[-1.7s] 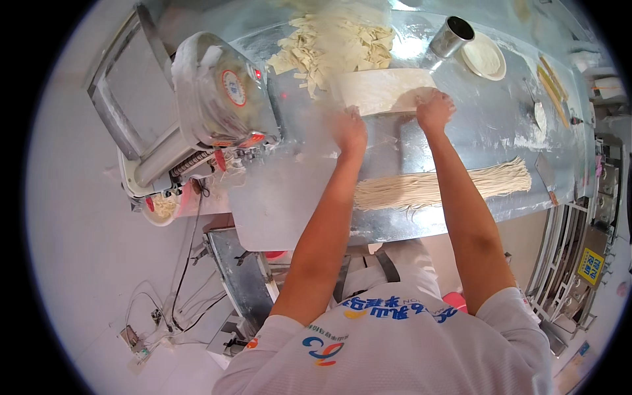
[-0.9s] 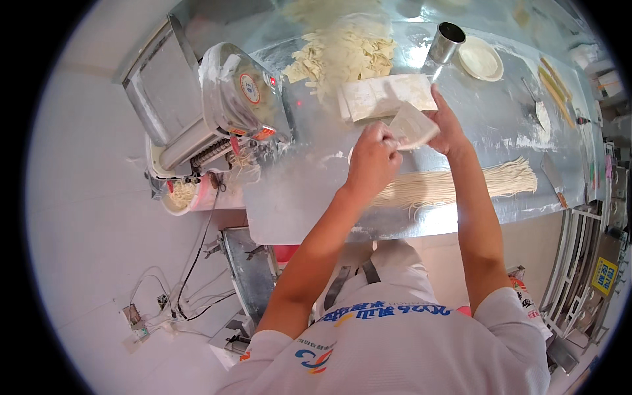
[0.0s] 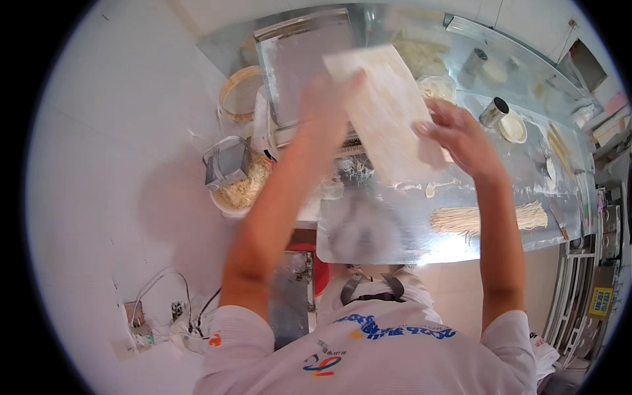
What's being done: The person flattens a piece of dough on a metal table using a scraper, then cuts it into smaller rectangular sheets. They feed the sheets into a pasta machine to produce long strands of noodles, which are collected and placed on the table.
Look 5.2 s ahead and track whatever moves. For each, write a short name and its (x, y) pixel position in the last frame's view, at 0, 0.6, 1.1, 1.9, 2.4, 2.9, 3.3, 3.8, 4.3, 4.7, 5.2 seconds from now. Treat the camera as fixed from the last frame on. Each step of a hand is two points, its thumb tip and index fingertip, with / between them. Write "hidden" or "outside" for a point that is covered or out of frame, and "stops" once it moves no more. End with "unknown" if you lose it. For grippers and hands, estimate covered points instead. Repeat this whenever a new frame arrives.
rectangular dough sheet: (385, 114) (309, 72) (314, 88) (312, 100) (309, 103) (316, 102) (317, 103) (311, 103) stops
left hand: (357, 73)/(357, 70) (296, 44)/(293, 40) (294, 53)/(284, 51) (299, 56)/(283, 44) (299, 67)/(284, 53) (302, 73)/(286, 61) (299, 78)/(285, 71) (328, 201)/(327, 196) (337, 176)/(331, 166) (346, 188)/(345, 181) (350, 218)/(353, 215)
right hand: (417, 126)/(407, 110) (343, 78)/(349, 61) (342, 192)/(338, 186) (321, 159)/(329, 138) (315, 155)/(330, 139) (327, 172)/(336, 157) (341, 176)/(359, 159) (346, 170)/(350, 155) (343, 169)/(343, 162) (328, 175)/(334, 170) (334, 187)/(331, 186)

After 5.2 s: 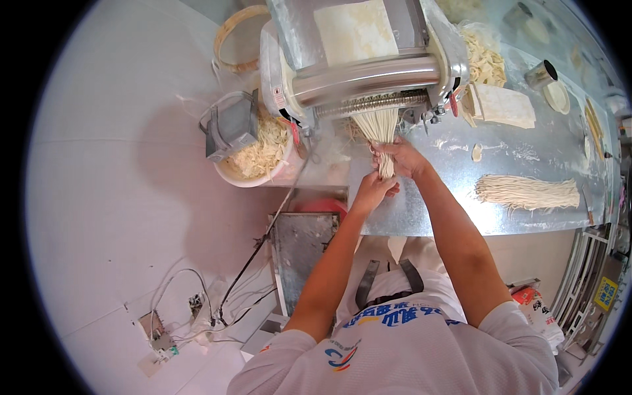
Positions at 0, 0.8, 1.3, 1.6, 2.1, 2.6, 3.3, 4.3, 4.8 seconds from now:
rectangular dough sheet: (355, 32) (359, 37) (358, 40) (359, 49) (359, 49) (359, 49) hidden hidden hidden
bundle of fresh noodles: (380, 136) (378, 146) (378, 153) (385, 161) (388, 176) (389, 183) (391, 197) (395, 216) (398, 222)
left hand: (390, 181)/(393, 178) (348, 34)/(338, 28) (345, 31)/(342, 33) (371, 128)/(361, 127) (381, 133)/(393, 129) (385, 139)/(402, 132) (382, 133)/(396, 130) (383, 132)/(397, 133) (385, 144)/(396, 152)
right hand: (373, 145)/(369, 143) (376, 174)/(374, 176) (380, 193)/(379, 194) (384, 204)/(382, 205) (387, 221)/(386, 224) (389, 238)/(387, 239) (394, 260)/(391, 261) (400, 291)/(399, 291) (410, 306)/(407, 306)

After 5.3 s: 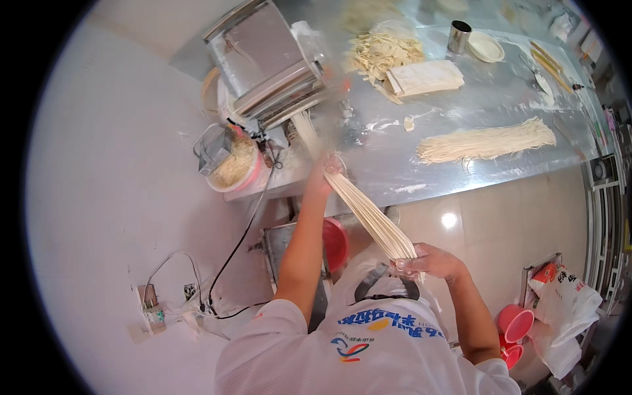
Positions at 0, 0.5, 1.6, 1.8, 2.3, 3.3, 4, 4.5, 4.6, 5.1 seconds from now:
bundle of fresh noodles: (355, 199) (438, 168) (489, 143) (491, 132) hidden hidden hidden hidden hidden hidden
rectangular dough sheet: (428, 77) (428, 77) (428, 77) (428, 77) (425, 78) (427, 41) (253, 32) (264, 50) (269, 47) (273, 66)
left hand: (321, 149)/(331, 154) (364, 147)/(371, 150) (393, 139)/(385, 132) (401, 111)/(391, 108) (406, 98)/(396, 94) (416, 87)/(396, 68) (260, 63)/(254, 67) (260, 61)/(254, 40) (266, 60)/(260, 37) (260, 56)/(268, 41)
right hand: (398, 267)/(393, 268) (504, 184)/(506, 190) (531, 119)/(530, 117) (500, 103)/(497, 102) (453, 78)/(459, 71) (430, 5)/(420, 5) outside (247, 22)/(248, 18) (254, 17)/(252, 12) (298, 134)/(295, 131)

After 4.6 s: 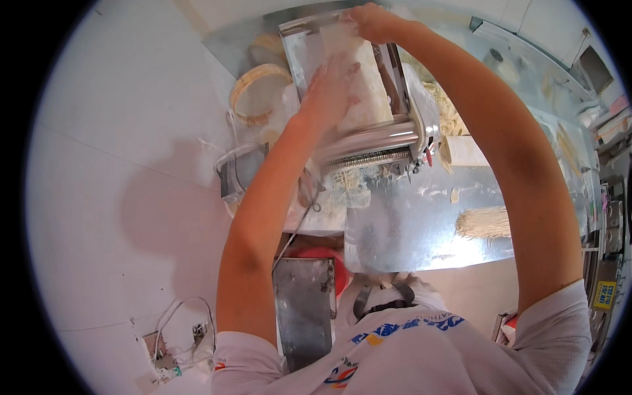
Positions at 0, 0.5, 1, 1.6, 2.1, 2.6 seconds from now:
rectangular dough sheet: (359, 79) (356, 103) (350, 112) (353, 115) (363, 109) (367, 109)
left hand: (355, 96)/(357, 64) (342, 85)/(358, 69) (351, 85)/(352, 70) (346, 93)/(354, 80) (344, 103)/(363, 86) (355, 168)/(358, 165)
right hand: (348, 31)/(345, 22) (382, 206)/(373, 196) (355, 166)/(365, 149) (355, 165)/(369, 147) (372, 196)/(379, 178) (380, 181)/(390, 162)

